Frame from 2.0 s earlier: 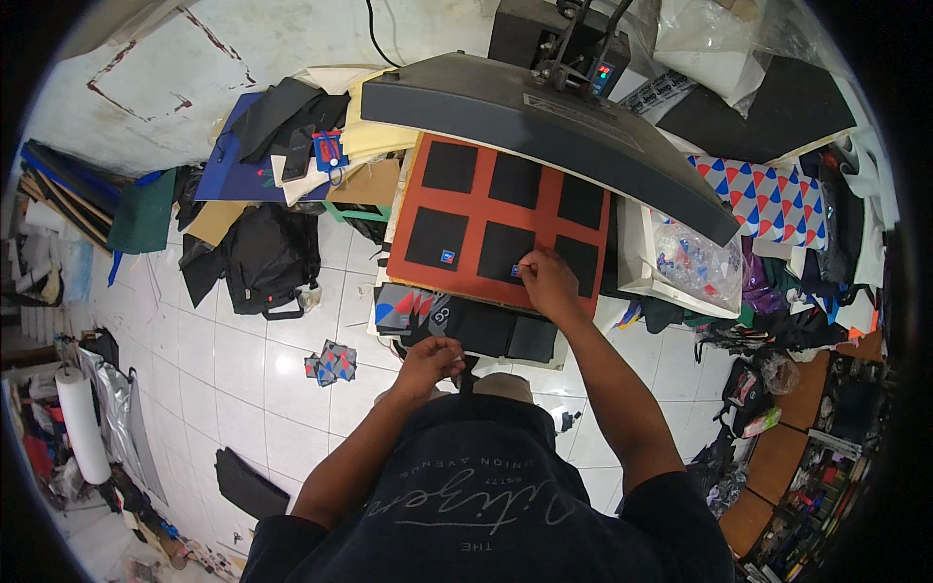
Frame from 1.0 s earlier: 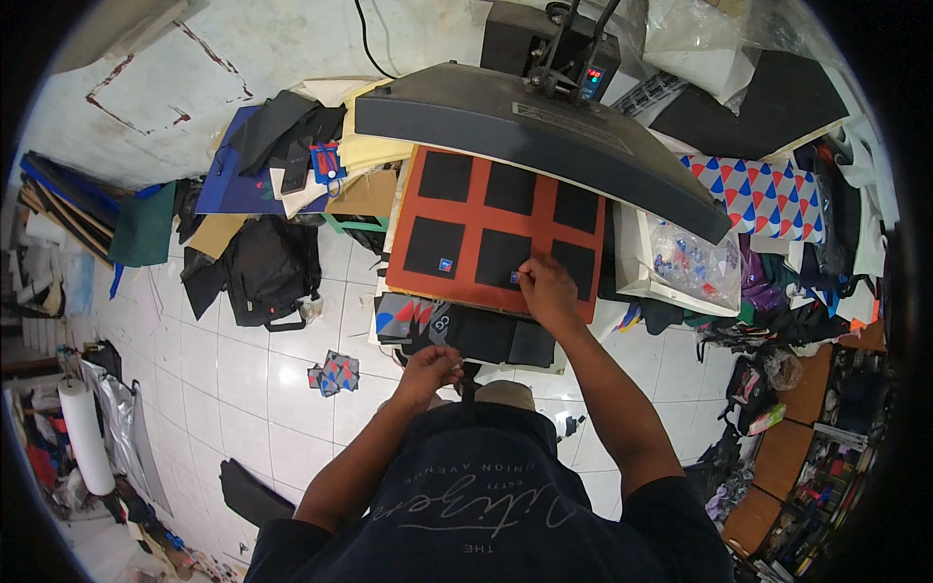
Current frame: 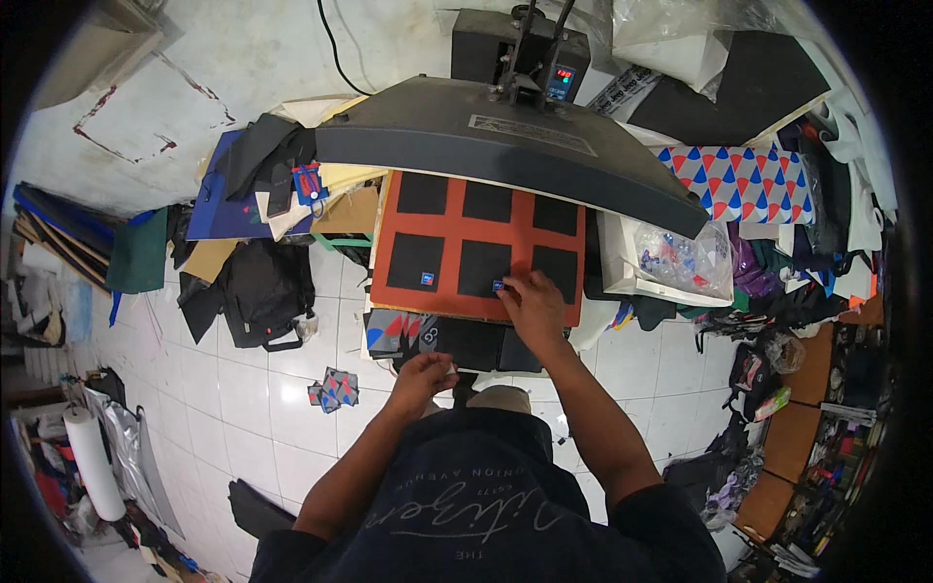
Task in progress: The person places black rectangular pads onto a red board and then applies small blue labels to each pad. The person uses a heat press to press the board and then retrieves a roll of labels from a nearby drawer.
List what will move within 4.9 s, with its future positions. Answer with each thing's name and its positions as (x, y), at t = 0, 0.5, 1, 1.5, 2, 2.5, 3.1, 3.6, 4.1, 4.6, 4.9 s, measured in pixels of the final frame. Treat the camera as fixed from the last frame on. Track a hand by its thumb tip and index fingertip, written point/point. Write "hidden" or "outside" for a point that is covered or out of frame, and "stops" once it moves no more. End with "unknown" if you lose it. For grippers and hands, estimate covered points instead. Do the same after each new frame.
small blue label: hidden hidden (478, 344) (481, 341) (481, 346) (478, 360) (556, 302) (561, 291) stops
bunch of small labels: (450, 370) (466, 354) (470, 349) (474, 348) (469, 350) (469, 361) (471, 364) (458, 371) stops
left hand: (445, 363)/(448, 358) (460, 352)/(463, 345) (467, 336)/(478, 333) (473, 338)/(475, 336) (472, 343)/(475, 338) (474, 350)/(478, 346) (469, 348)/(475, 350) (457, 354)/(461, 357) stops
right hand: (505, 294)/(512, 283) (474, 360)/(476, 346) (491, 342)/(488, 339) (498, 346)/(495, 337) (493, 340)/(492, 332) (487, 359)/(488, 354) (565, 305)/(564, 303) (570, 289)/(574, 288) stops

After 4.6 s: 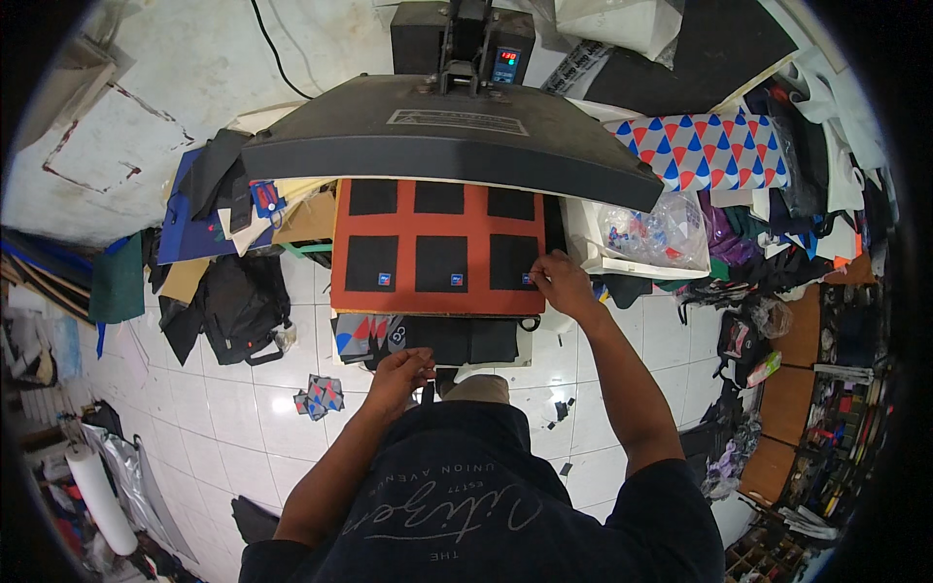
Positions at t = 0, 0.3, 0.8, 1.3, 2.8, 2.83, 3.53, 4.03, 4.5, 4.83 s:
small blue label: hidden hidden hidden (438, 330) (409, 321) (408, 321) (395, 203) stops
bunch of small labels: (429, 372) (429, 371) (429, 371) (431, 335) (402, 343) (401, 343) (362, 371) (349, 377) stops
left hand: (425, 354)/(431, 354) (424, 356)/(431, 354) (419, 356)/(428, 353) (424, 330)/(431, 320) (399, 329)/(406, 329) (397, 328)/(404, 327) (353, 360)/(362, 356) (341, 361)/(349, 362) stops
right hand: (537, 276)/(539, 273) (536, 277)/(539, 272) (551, 261)/(557, 256) (457, 330)/(457, 325) (419, 330)/(417, 328) (417, 327)/(416, 326) (400, 201)/(409, 202) stops

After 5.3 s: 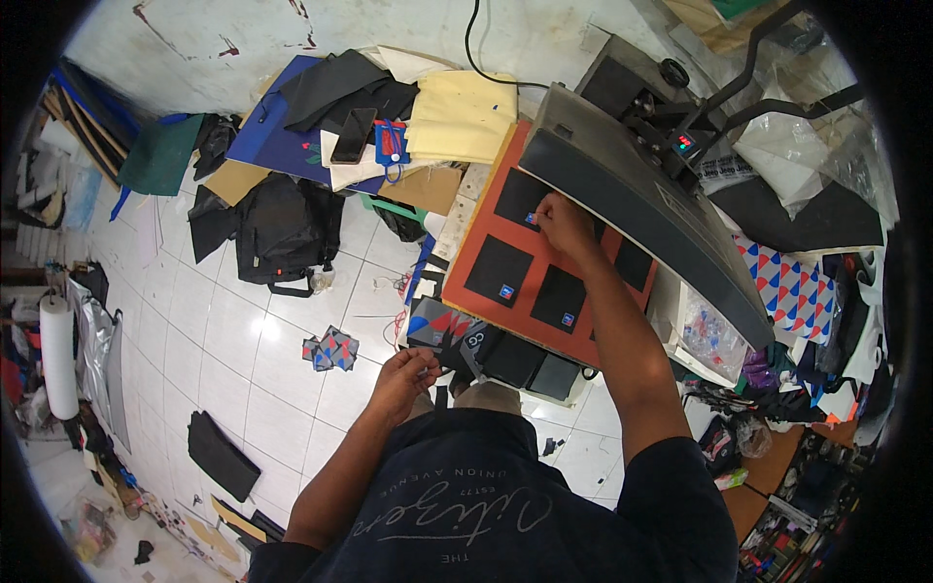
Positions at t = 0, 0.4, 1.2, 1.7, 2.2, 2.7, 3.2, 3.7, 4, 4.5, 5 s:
small blue label: hidden hidden hidden hidden hidden hidden (504, 351) (517, 368) (523, 369) (568, 313) (585, 244)
bunch of small labels: (426, 372) (430, 372) (430, 375) (433, 375) (433, 377) (451, 347) (486, 350) (497, 366) (507, 372) (496, 372) (474, 380)
left hand: (425, 355)/(430, 354) (429, 356)/(431, 356) (430, 359)/(433, 360) (433, 361)/(436, 361) (433, 362)/(436, 362) (450, 343)/(454, 333) (487, 341)/(491, 329) (500, 356)/(496, 348) (508, 361)/(505, 354) (497, 365)/(492, 357) (470, 374)/(468, 364)
right hand: (535, 214)/(543, 214) (553, 199)/(562, 196) (535, 227)/(539, 218) (537, 225)/(540, 217) (537, 224)/(543, 214) (515, 300)/(515, 284) (515, 347)/(513, 330) (519, 368)/(521, 358) (527, 364)/(527, 355) (564, 306)/(562, 306) (588, 236)/(592, 239)

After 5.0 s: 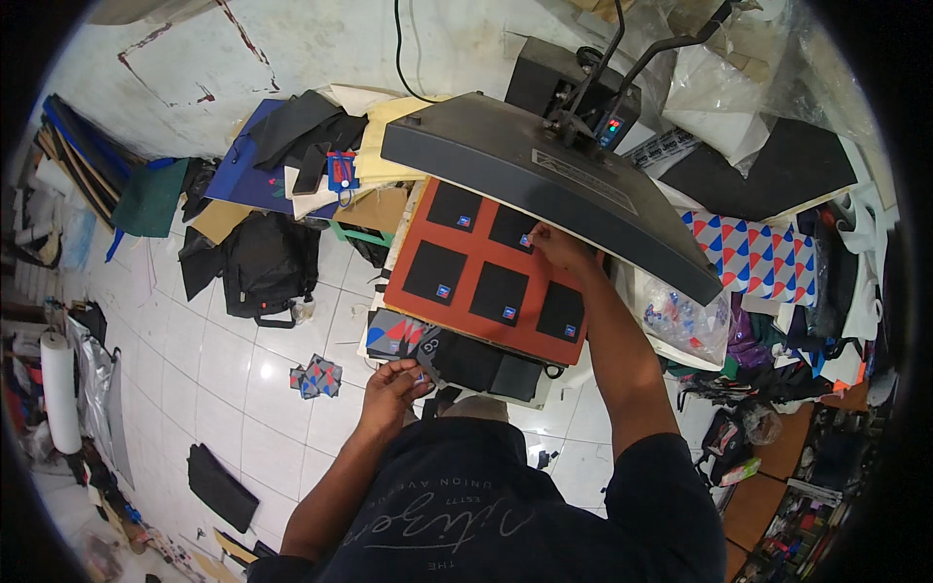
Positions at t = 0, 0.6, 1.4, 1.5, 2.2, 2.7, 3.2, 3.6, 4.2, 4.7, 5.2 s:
small blue label: hidden hidden hidden hidden (462, 333) (471, 337) (462, 338) (536, 294) (586, 266) stops
bunch of small labels: (420, 379) (422, 379) (422, 379) (422, 379) (452, 340) (461, 344) (455, 347) (451, 349) (434, 372) stops
left hand: (415, 372)/(414, 364) (416, 371)/(416, 363) (417, 374)/(416, 367) (415, 374)/(415, 367) (450, 335)/(451, 322) (460, 341)/(460, 331) (456, 344)/(453, 335) (445, 350)/(442, 342) (427, 365)/(425, 359) stops
right hand: (534, 234)/(540, 237) (530, 235)/(536, 237) (533, 228)/(541, 228) (540, 223)/(549, 219) (474, 339)/(472, 332) (480, 342)/(479, 337) (471, 342)/(470, 340) (540, 297)/(540, 294) (591, 261)/(593, 257) stops

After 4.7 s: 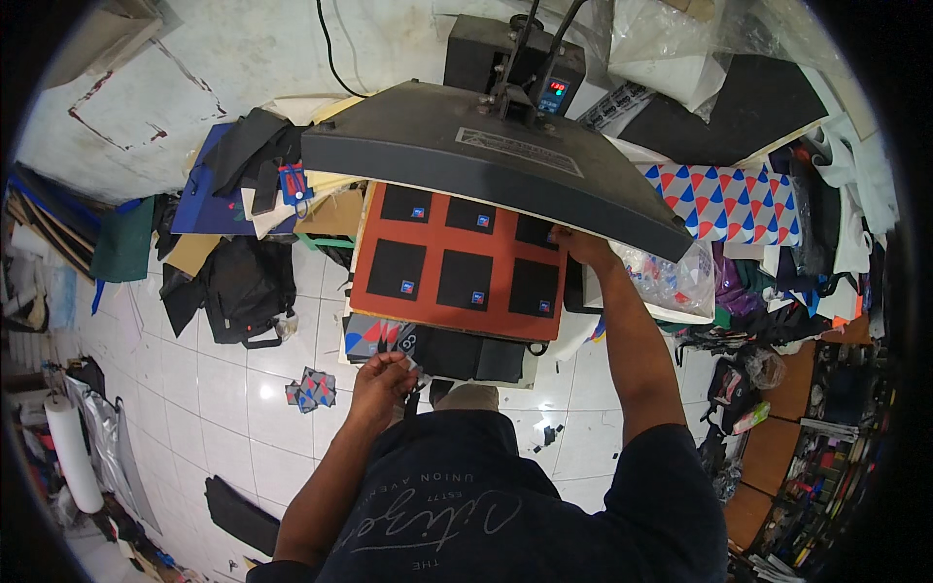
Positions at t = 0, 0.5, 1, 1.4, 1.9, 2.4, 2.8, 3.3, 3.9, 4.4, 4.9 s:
bunch of small labels: (414, 369) (416, 370) (415, 372) (415, 373) (413, 374) (413, 374) (423, 372) (435, 385) (555, 365) (630, 269) (624, 275)
left hand: (403, 362)/(401, 357) (407, 366)/(405, 360) (407, 366)/(405, 362) (406, 368)/(403, 364) (406, 369)/(404, 366) (406, 370)/(404, 366) (413, 373)/(413, 366) (432, 375)/(442, 375) (555, 357)/(562, 356) (631, 266)/(627, 265) (626, 264)/(625, 254)
right hand: (555, 234)/(557, 229) (558, 232)/(559, 227) (560, 225)/(566, 214) (559, 243)/(564, 237) (558, 243)/(562, 239) (565, 239)/(568, 233) (492, 315)/(493, 304) (446, 391)/(448, 377) (566, 390)/(576, 372) (678, 384)/(680, 379) (684, 380)/(685, 375)

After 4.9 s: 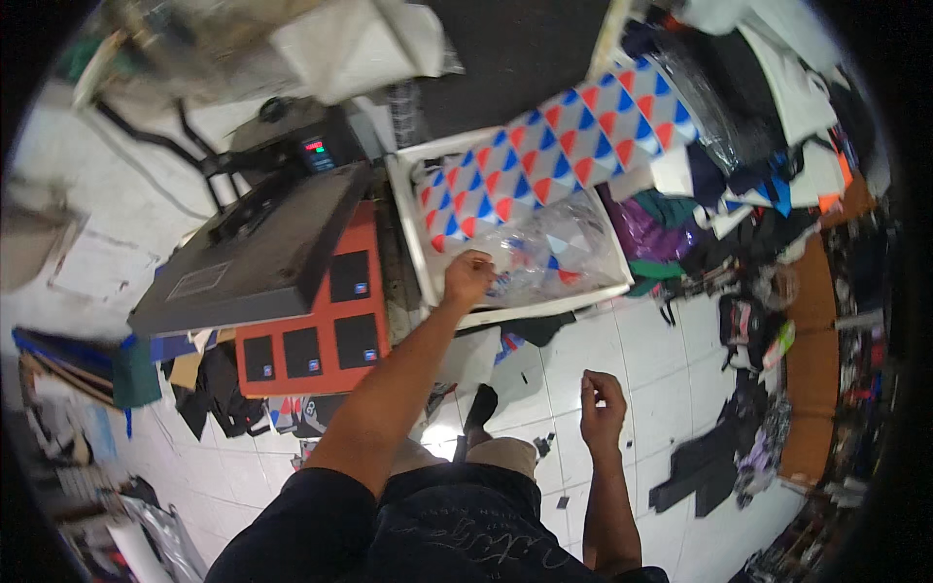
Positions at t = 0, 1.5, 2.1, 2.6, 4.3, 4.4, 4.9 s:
heat press lid with handle: (251, 251) (248, 315) (264, 306) (290, 290) (295, 309) stops
left hand: (492, 269)/(490, 258) (271, 444)/(276, 442) (238, 387)/(228, 363) (293, 357)/(303, 345) (320, 519)/(325, 526) (322, 528)/(326, 533) (300, 456)/(303, 455)
right hand: (589, 383)/(590, 377) (205, 388)/(228, 338) (285, 398)/(295, 378) (290, 396)/(299, 375) (182, 507)/(171, 473) (179, 569)/(156, 526) outside

